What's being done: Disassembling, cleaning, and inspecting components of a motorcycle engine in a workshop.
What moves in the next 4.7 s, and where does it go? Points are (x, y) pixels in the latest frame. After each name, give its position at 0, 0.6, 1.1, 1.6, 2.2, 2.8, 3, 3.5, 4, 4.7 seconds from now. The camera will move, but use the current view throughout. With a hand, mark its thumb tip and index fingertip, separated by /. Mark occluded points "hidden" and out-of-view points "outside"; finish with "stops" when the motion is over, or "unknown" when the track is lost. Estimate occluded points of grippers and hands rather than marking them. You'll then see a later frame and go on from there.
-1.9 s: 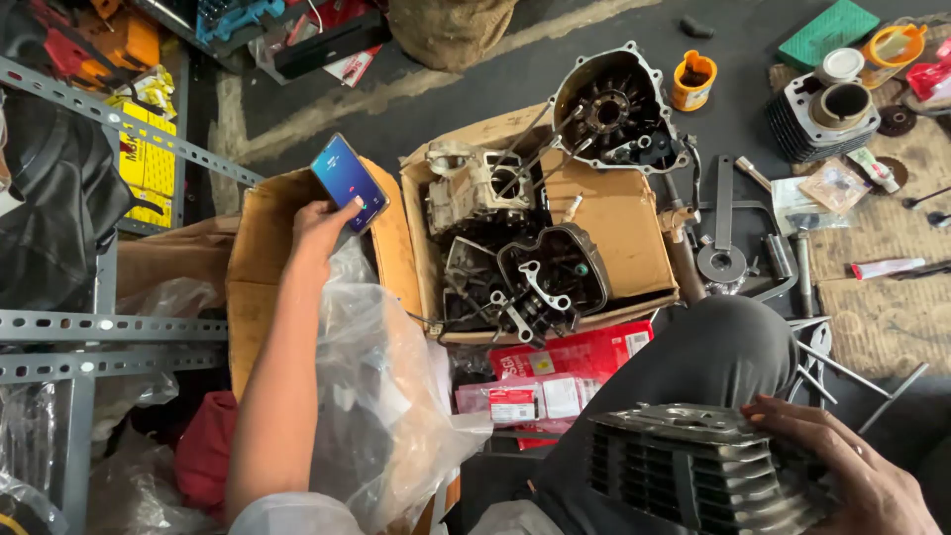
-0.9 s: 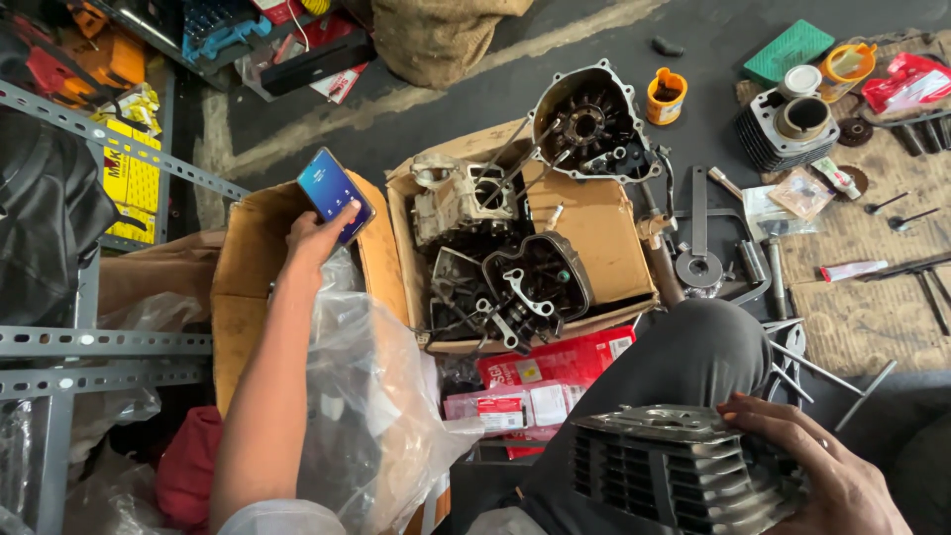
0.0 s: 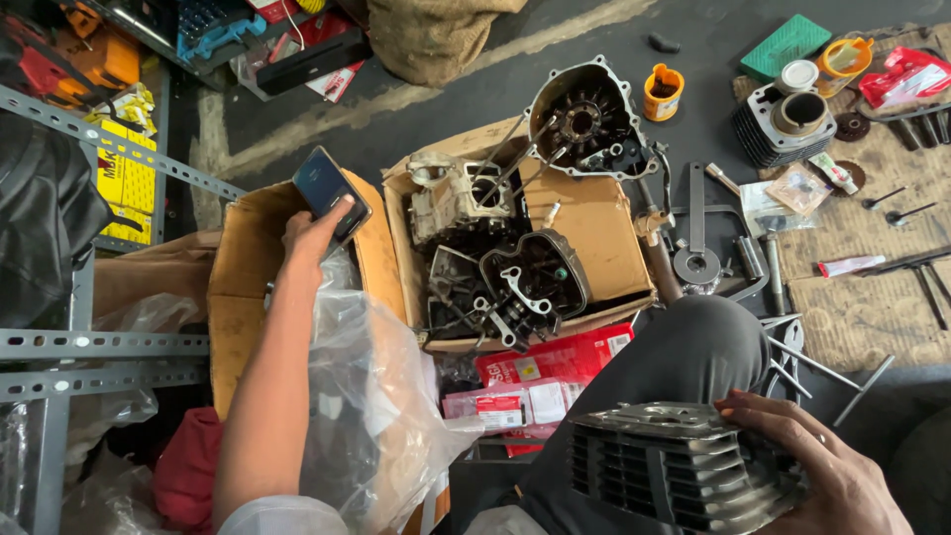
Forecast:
smartphone: (330, 192) (331, 187) (331, 187) (338, 192) (313, 187) outside outside outside stops
finned engine cylinder head: (681, 468) (690, 462) (724, 437) (675, 441) (668, 428) (670, 403) (677, 413) (745, 434) (775, 434) (798, 435)
dark grey cleaning rag: hidden hidden hidden hidden hidden hidden hidden hidden (744, 441) outside
left hand: (350, 204)/(337, 215) (345, 208)/(310, 189) (694, 489)/(660, 340) (349, 181)/(310, 189) (349, 200)/(296, 153) outside outside (786, 480)/(796, 352) (789, 436)/(785, 369) (794, 443)/(816, 350)
right hand: (732, 510)/(735, 411) (730, 507)/(774, 378) (733, 476)/(760, 383) (724, 449)/(753, 396) (690, 476)/(731, 383) (698, 452)/(752, 368) (703, 463)/(757, 379) (724, 478)/(766, 388) (747, 465)/(779, 433) (843, 498)/(824, 503)

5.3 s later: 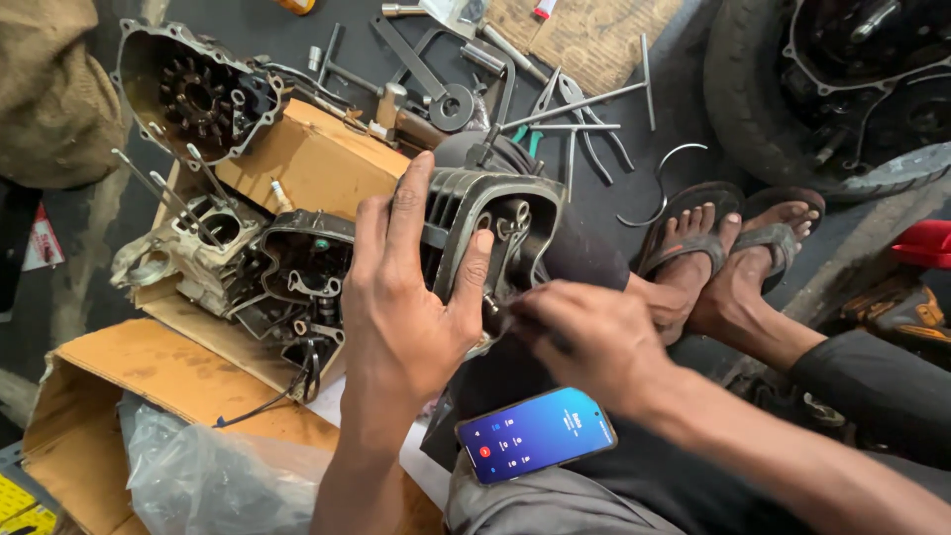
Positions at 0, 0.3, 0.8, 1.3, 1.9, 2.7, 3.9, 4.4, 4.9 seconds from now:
finned engine cylinder head: (490, 245) (483, 242) (489, 248) (491, 246) (485, 269) (478, 258) (495, 261) (501, 250) (498, 262)
dark grey cleaning rag: (529, 322) (517, 318) (646, 276) (524, 308) (601, 282) (553, 295) (594, 286) (545, 251) (630, 261)
left hand: (484, 232)/(423, 151) (487, 232)/(430, 149) (498, 231)/(452, 146) (500, 235)/(455, 148) (482, 248)/(434, 168) (485, 235)/(433, 164) (504, 237)/(455, 161) (528, 240)/(479, 161) (505, 238)/(464, 161)
right hand: (540, 343)/(519, 306) (522, 354)/(489, 320) (636, 307)/(653, 276) (527, 356)/(499, 313) (619, 317)/(616, 260) (544, 357)/(515, 303) (602, 310)/(585, 285) (555, 287)/(542, 223) (639, 290)/(622, 263)

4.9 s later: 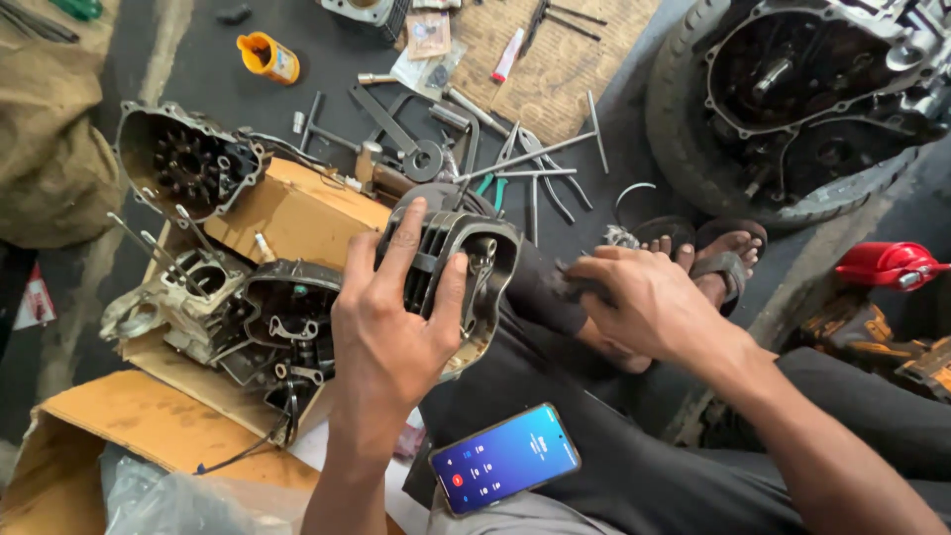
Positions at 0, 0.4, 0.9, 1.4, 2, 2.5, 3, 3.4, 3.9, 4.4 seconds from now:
finned engine cylinder head: (453, 282) (448, 281) (445, 292) (449, 286) (455, 288) (449, 292) (451, 290) (450, 291) (444, 293) (431, 293)
dark grey cleaning rag: (587, 279) (509, 302) (509, 258) (505, 276) (536, 261) (503, 277) (509, 277) (539, 340) (561, 233) (586, 351)
left hand: (457, 262)/(419, 200) (453, 266)/(413, 206) (435, 253)/(398, 201) (435, 255)/(399, 201) (436, 256)/(401, 201) (441, 263)/(405, 205) (438, 272)/(405, 212) (432, 268)/(401, 212) (445, 271)/(413, 215) (378, 259)/(351, 213)
right hand: (597, 305)/(581, 282) (513, 344)/(489, 290) (509, 288)/(494, 254) (509, 288)/(503, 256) (550, 285)/(541, 253) (507, 315)/(502, 292) (548, 307)/(497, 260) (525, 307)/(496, 261) (554, 317)/(499, 266) (579, 343)/(535, 297)

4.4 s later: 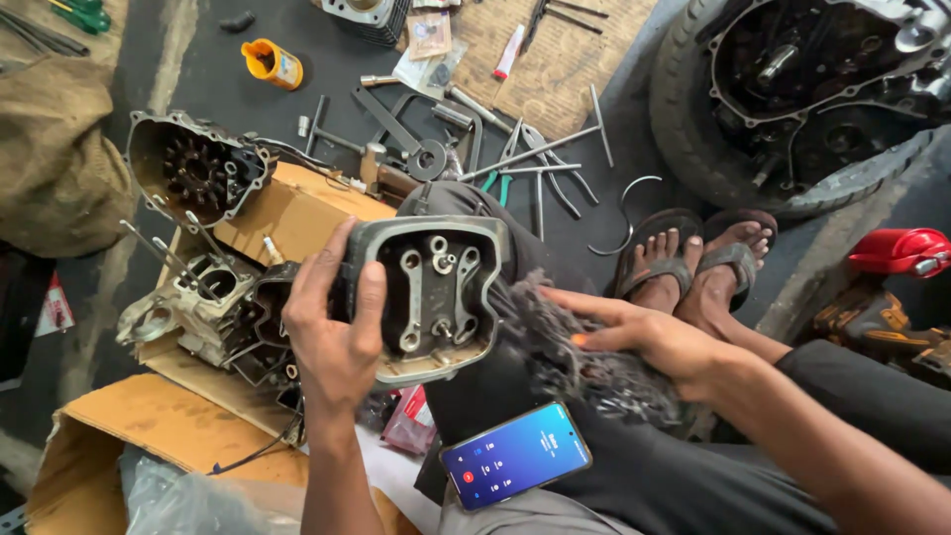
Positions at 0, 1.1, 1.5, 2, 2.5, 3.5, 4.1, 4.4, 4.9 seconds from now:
finned engine cylinder head: (426, 297) (415, 279) (412, 272) (416, 273) (408, 269) (405, 284) stops
dark grey cleaning rag: (587, 354) (537, 338) (504, 319) (497, 314) (520, 374) (543, 344) (465, 324) (491, 308) (474, 375)
left hand: (373, 265)/(347, 219) (391, 247)/(352, 200) (400, 245)/(355, 198) (398, 250)/(355, 204) (406, 252)/(361, 203) (378, 252)/(340, 209) (376, 276)/(346, 222) (393, 288)/(361, 233) (398, 300)/(361, 238)
right hand: (578, 345)/(535, 300) (540, 352)/(504, 298) (505, 376)/(477, 325) (509, 353)/(469, 311) (521, 332)/(472, 295) (538, 348)/(494, 313) (454, 316)/(430, 247) (516, 281)/(438, 252) (497, 324)/(429, 265)

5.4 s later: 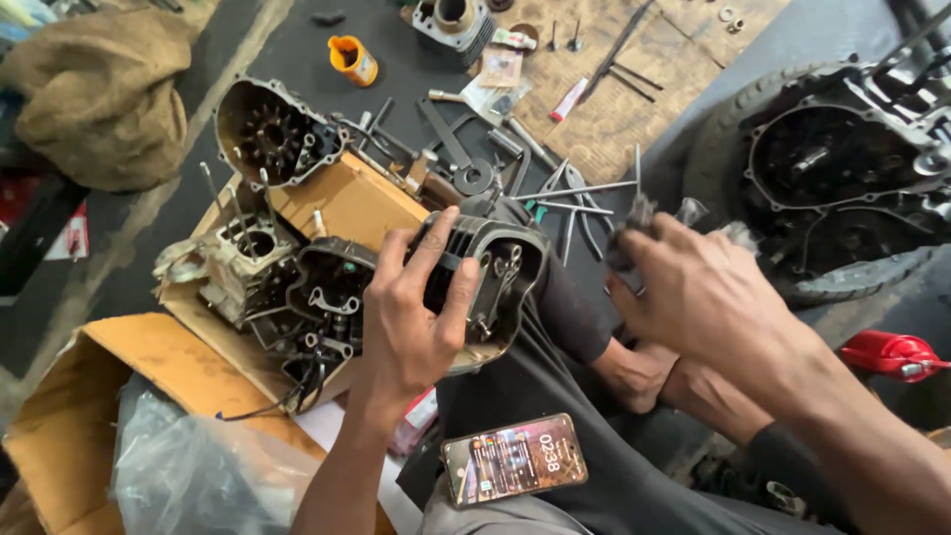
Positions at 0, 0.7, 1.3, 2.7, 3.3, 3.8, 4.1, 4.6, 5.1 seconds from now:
smartphone: (514, 461) (537, 464) (547, 457) (121, 365) (101, 369) (75, 375) stops
finned engine cylinder head: (478, 285) (521, 303) (516, 289) (528, 270) (511, 281) (481, 288) (465, 288) (479, 286) (478, 306)
dark grey cleaning rag: (654, 238) (514, 221) (503, 214) (513, 195) (502, 201) (540, 219) (631, 280) (514, 366) (709, 265)
left hand: (471, 265)/(449, 208) (553, 500)/(529, 436) (538, 501)/(524, 426) (104, 346)/(93, 384) outside/(41, 281) (506, 324)/(435, 220) (440, 218)/(431, 193) (474, 234)/(456, 196) (471, 274)/(451, 215)
right hand: (616, 290)/(633, 260) (575, 289)/(510, 234) (556, 271)/(507, 223) (570, 246)/(523, 193) (544, 264)/(505, 207) (527, 280)/(523, 205) (630, 273)/(635, 249) (533, 385)/(506, 358) (739, 234)/(720, 224)

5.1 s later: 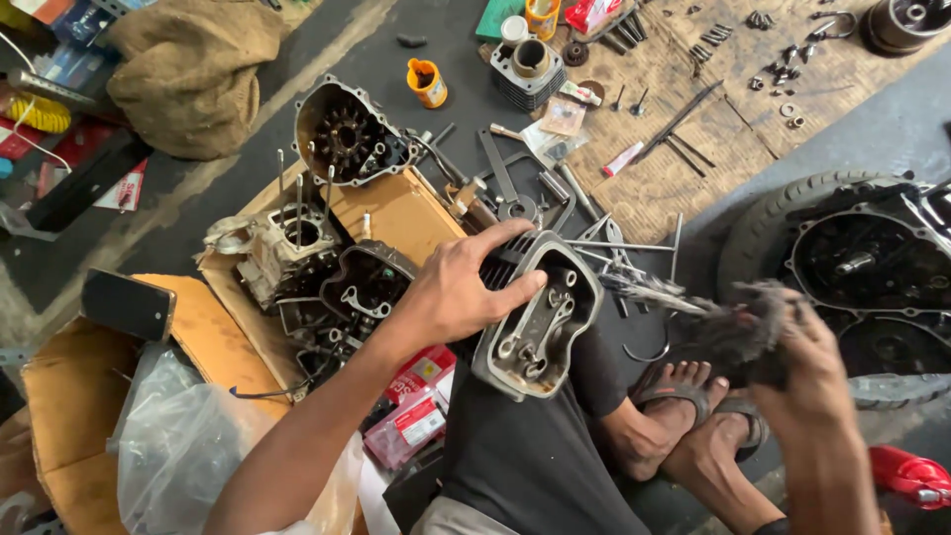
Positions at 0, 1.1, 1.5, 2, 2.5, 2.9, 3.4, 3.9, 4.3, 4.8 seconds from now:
finned engine cylinder head: (535, 312) (532, 318) (549, 309) (547, 313) (543, 321) (536, 324) (526, 313) (577, 311) (597, 294) (585, 298)
dark grey cleaning rag: (746, 334) (649, 350) (552, 329) (545, 344) (556, 305) (666, 484) (595, 436) (606, 399) (540, 355) (594, 424)
left hand: (539, 281)/(528, 226) (543, 272)/(530, 229) (585, 286)/(560, 238) (583, 291)/(559, 242) (565, 284)/(556, 243) (545, 277)/(547, 240) (530, 289)/(533, 234) (545, 310)/(556, 238) (555, 303)/(556, 235) (540, 324)/(542, 248)
right hand: (782, 312)/(764, 300) (642, 323)/(651, 300) (540, 361)/(537, 323) (521, 376)/(530, 355) (545, 372)/(529, 342) (641, 448)/(589, 423) (580, 459)/(580, 400) (605, 419)/(604, 381) (534, 401)/(526, 342) (557, 423)/(578, 423)

